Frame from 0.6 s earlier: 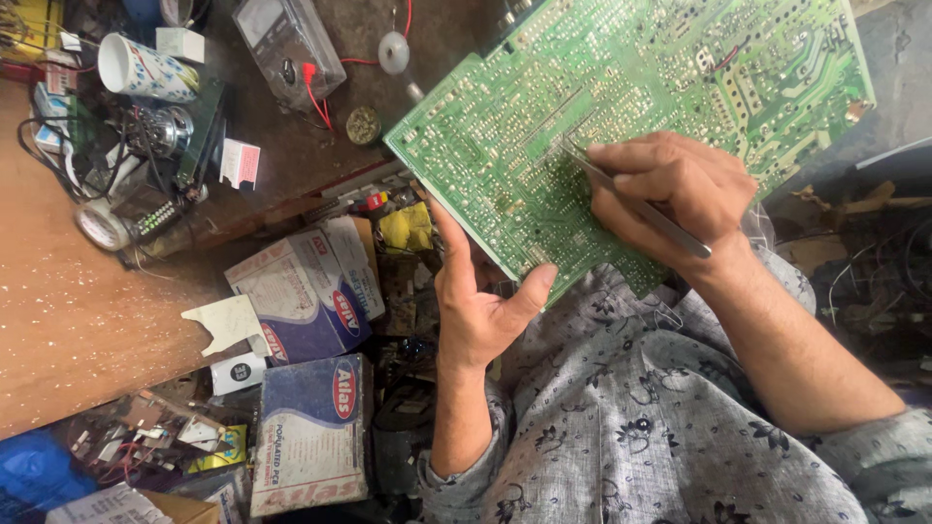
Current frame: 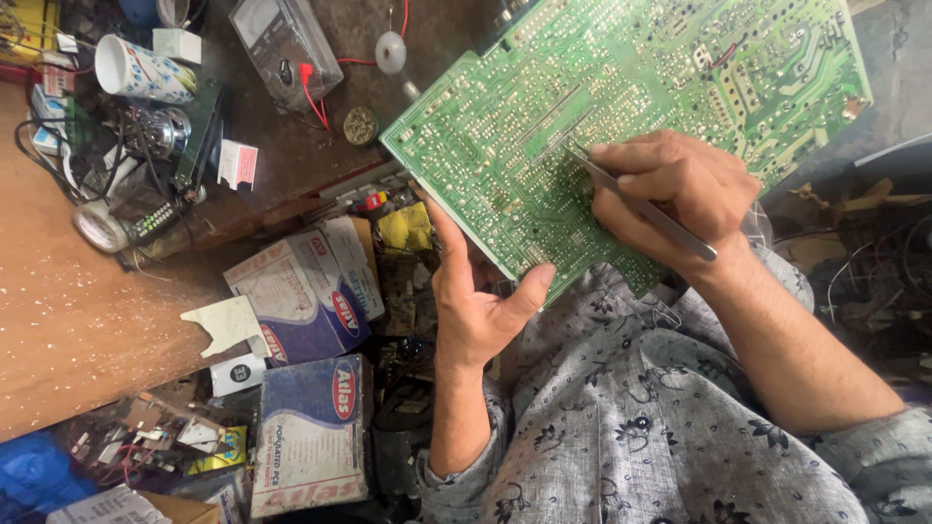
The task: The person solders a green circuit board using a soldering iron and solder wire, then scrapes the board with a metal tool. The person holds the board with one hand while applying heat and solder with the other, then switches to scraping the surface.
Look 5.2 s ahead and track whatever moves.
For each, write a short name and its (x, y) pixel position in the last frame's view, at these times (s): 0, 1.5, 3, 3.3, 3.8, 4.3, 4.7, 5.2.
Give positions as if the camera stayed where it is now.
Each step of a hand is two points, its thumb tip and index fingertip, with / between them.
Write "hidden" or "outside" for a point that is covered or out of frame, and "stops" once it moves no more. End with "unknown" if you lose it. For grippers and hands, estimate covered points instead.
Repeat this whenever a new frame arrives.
metal tweezers: (642, 205) (655, 183) stops
right hand: (594, 174)/(638, 184) (606, 153)/(647, 162) stops

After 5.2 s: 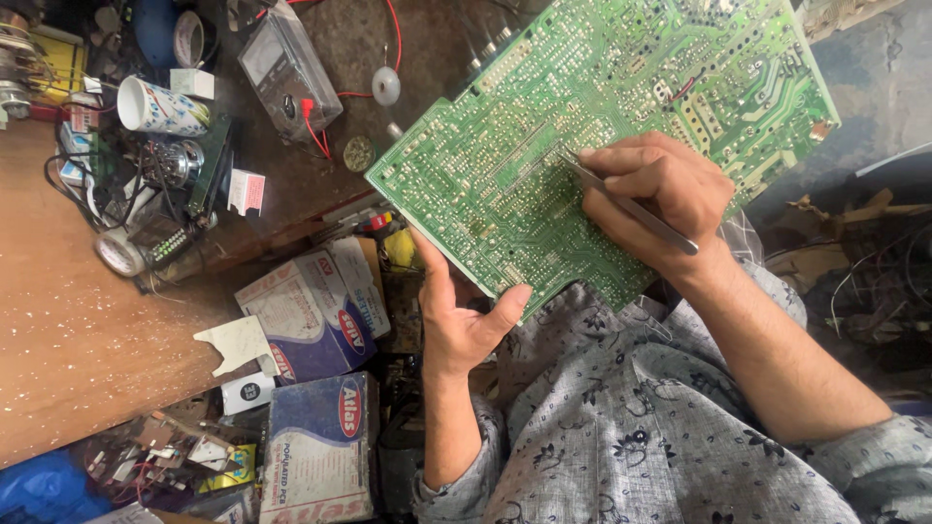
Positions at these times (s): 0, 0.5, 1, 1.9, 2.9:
green circuit board: (612, 125) (612, 126) (613, 127) (627, 128) (637, 114)
metal tweezers: (629, 204) (629, 209) (625, 215) outside hidden
left hand: (524, 289)/(414, 213) (522, 290)/(413, 213) (523, 287)/(417, 213) (539, 290)/(439, 203) (503, 240)/(437, 178)
right hand: (584, 178)/(622, 188) (582, 185)/(621, 190) (576, 190)/(615, 195) (882, 197)/(895, 215) outside

